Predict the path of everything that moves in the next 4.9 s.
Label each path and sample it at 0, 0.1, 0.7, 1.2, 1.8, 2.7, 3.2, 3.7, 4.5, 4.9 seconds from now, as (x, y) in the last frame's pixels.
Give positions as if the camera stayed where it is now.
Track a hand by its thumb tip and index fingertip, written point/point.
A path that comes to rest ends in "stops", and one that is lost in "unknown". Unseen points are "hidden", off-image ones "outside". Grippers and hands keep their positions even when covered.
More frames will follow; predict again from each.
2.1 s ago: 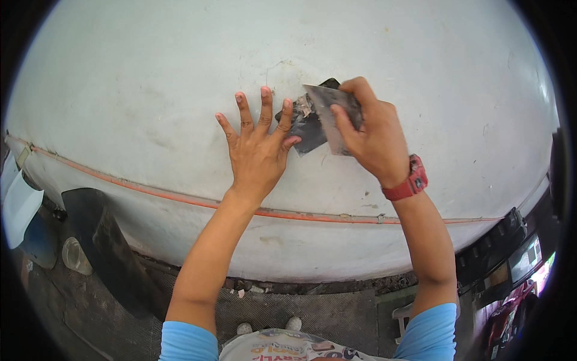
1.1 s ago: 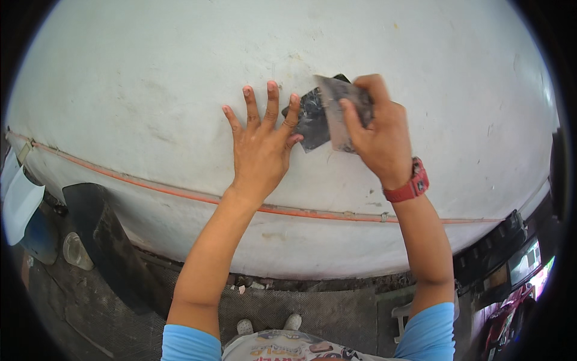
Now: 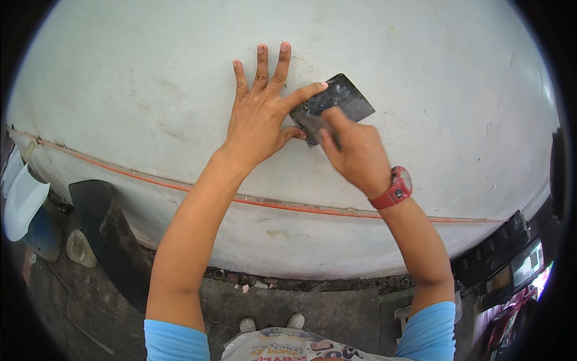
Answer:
dark metal putty blade: (332, 106) (332, 101) (334, 101) (333, 101) (329, 109) (331, 109) (299, 95) (324, 107) (328, 108) (329, 107)
putty-stained gray scraper blade: (316, 126) (335, 127) (319, 123) (317, 122) (362, 122) (352, 149) (346, 144) (339, 139) (318, 155) (316, 134)
left hand: (298, 129)/(328, 86) (299, 130)/(328, 87) (299, 132)/(331, 89) (297, 131)/(330, 88) (299, 136)/(331, 88) (296, 133)/(325, 84) (264, 108)/(289, 71) (287, 131)/(318, 83) (292, 139)/(325, 86) (291, 139)/(327, 86)
right hand: (326, 132)/(329, 120) (337, 124)/(341, 112) (329, 124)/(332, 112) (323, 124)/(325, 111) (359, 118)/(364, 107) (358, 144)/(364, 135) (330, 142)/(334, 132) (338, 146)/(344, 137) (326, 153)/(331, 144) (319, 139)/(325, 131)

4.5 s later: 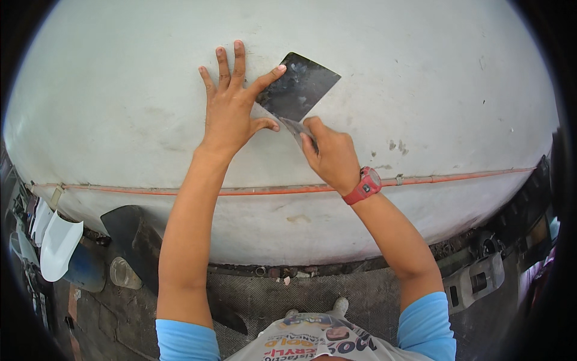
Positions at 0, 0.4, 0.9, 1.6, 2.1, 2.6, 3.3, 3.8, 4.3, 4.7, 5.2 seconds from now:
dark metal putty blade: (298, 88) (298, 86) (293, 90) (287, 90) (288, 91) (289, 92) (286, 91) (284, 91) (296, 88) (291, 90) (289, 88)
putty-stained gray scraper blade: (299, 134) (290, 114) (331, 97) (316, 94) (319, 94) (315, 89) (287, 87) (305, 85) (336, 120) (334, 96) (313, 127)
left hand: (275, 126)/(284, 68) (275, 126)/(286, 68) (275, 109)/(285, 69) (272, 104)/(280, 65) unknown
right hand: (307, 130)/(310, 120) (294, 118)/(297, 109) (328, 89)/(335, 79) (322, 84)/(328, 73) (320, 85)/(325, 74) (318, 79)/(324, 68) (302, 81)/(306, 67) (311, 75)/(314, 63) (338, 111)/(346, 102) (336, 94)/(340, 83) (323, 125)/(322, 112)

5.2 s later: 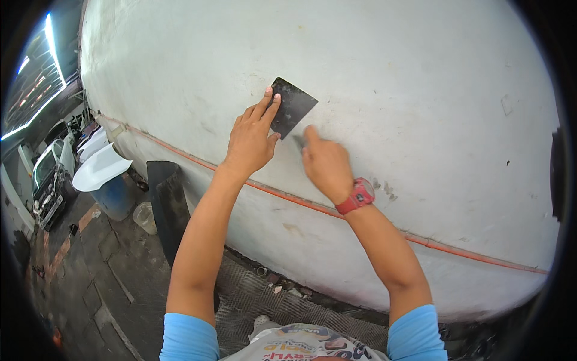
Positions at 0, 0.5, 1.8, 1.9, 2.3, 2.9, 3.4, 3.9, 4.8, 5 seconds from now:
dark metal putty blade: (290, 106) (289, 109) (281, 95) (282, 94) (275, 89) (280, 94) (276, 97) (280, 103) (279, 108) (277, 109)
putty-stained gray scraper blade: (300, 143) (316, 136) (308, 125) (305, 124) (284, 93) (285, 91) (274, 82) (298, 108) (268, 89) (262, 92)
left hand: (277, 135)/(279, 97) (293, 133)/(280, 89) (276, 102)/(262, 78) (277, 104)/(270, 80) (271, 106)/(272, 80) (266, 104)/(274, 79) (269, 106)/(274, 80) (274, 113)/(271, 85) (280, 116)/(273, 84) (278, 117)/(272, 85)
right hand: (310, 144)/(312, 133) (316, 125)/(323, 113) (313, 116)/(326, 111) (312, 116)/(324, 111) (288, 84)/(294, 76) (284, 77)/(288, 69) (279, 73)/(284, 65) (299, 100)/(308, 92) (276, 79)/(277, 70) (267, 81)/(269, 73)

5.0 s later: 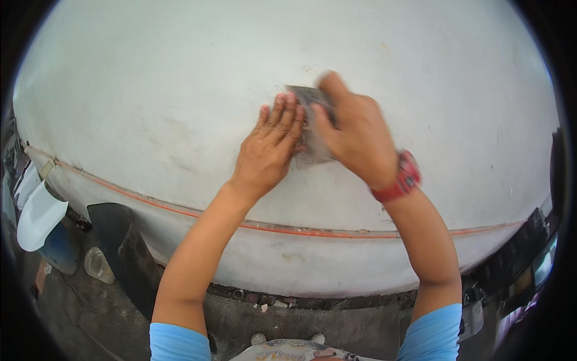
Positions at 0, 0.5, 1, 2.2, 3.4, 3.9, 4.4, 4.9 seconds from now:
dark metal putty blade: (304, 135) (304, 132) (319, 132) (319, 142) (329, 150) (316, 151) (326, 148) (310, 150)
putty-stained gray scraper blade: (312, 118) (322, 138) (352, 158) (344, 128) (373, 160) (320, 134) (360, 147) (308, 128)
left hand: (298, 144)/(304, 104) (291, 144)/(309, 106) (291, 143)/(311, 105) (301, 171)/(306, 143) (301, 170)/(302, 140) (300, 167)/(301, 138) (305, 169)/(305, 142) (299, 167)/(301, 139)
right hand: (320, 103)/(327, 93) (330, 135)/(338, 125) (355, 148)/(366, 140) (350, 117)/(358, 107) (373, 151)/(381, 143) (340, 134)/(345, 128) (355, 139)/(359, 131) (322, 137)/(327, 131)

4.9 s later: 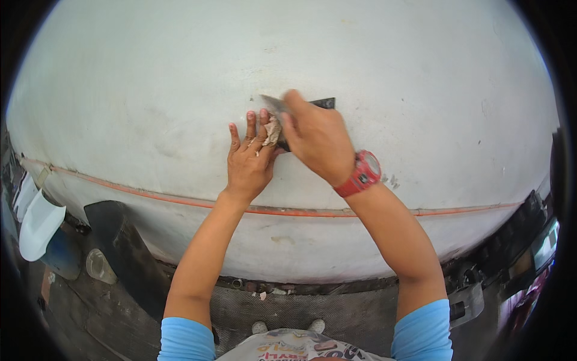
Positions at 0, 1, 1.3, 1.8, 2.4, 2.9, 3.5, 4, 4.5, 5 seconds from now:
dark metal putty blade: (287, 131) (294, 131) (299, 132) (292, 138) (305, 137) (292, 145) (296, 139) (296, 141) (298, 133) (301, 131)
putty-stained gray scraper blade: (277, 108) (313, 123) (314, 120) (298, 118) (334, 134) (288, 123) (295, 133) (295, 128) (278, 135) (284, 141)
left hand: (277, 148)/(276, 121) (274, 139)/(291, 116) (274, 139)/(291, 117) (269, 137)/(287, 116) (290, 150)/(283, 118) (287, 153)/(282, 121) (284, 151)/(270, 118) (287, 151)/(252, 114) (288, 150)/(254, 112) (291, 150)/(263, 110)
right hand: (291, 116)/(296, 109) (315, 114)/(321, 106) (313, 110)/(320, 103) (306, 113)/(314, 102) (333, 127)/(341, 118) (298, 123)/(301, 115) (302, 132)/(307, 125) (301, 134)/(302, 128) (290, 136)/(289, 130) (299, 142)/(300, 136)

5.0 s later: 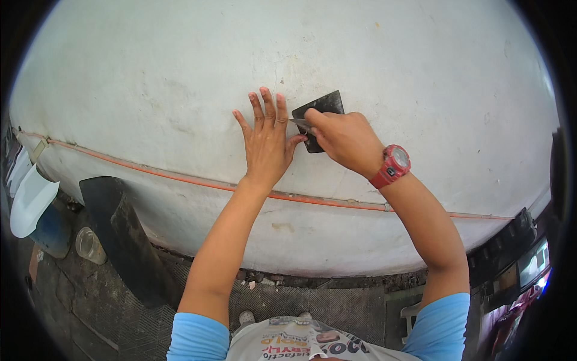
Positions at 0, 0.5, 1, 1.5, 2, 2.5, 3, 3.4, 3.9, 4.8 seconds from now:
dark metal putty blade: (317, 117) (321, 122) (321, 122) (317, 122) (318, 125) (312, 125) (292, 107) (293, 102) (308, 100) (320, 209)
putty-stained gray scraper blade: (303, 125) (316, 147) (316, 154) (330, 148) (334, 168) (347, 175) (365, 150) (352, 131) (316, 127) (318, 242)
left hand: (304, 136)/(285, 93) (302, 144)/(317, 109) (297, 151)/(315, 110) (297, 156)/(311, 107) (309, 165)/(303, 108) (312, 156)/(301, 106) (302, 125)/(281, 106) (303, 116)/(273, 112) (283, 114)/(284, 115) (295, 223)/(296, 222)
right hand: (316, 127)/(318, 122) (330, 152)/(332, 146) (328, 157)/(331, 151) (341, 155)/(342, 148) (344, 168)/(346, 160) (348, 167)/(353, 157) (369, 138)/(374, 129) (355, 123)/(363, 115) (328, 110)/(334, 101) (326, 233)/(333, 226)

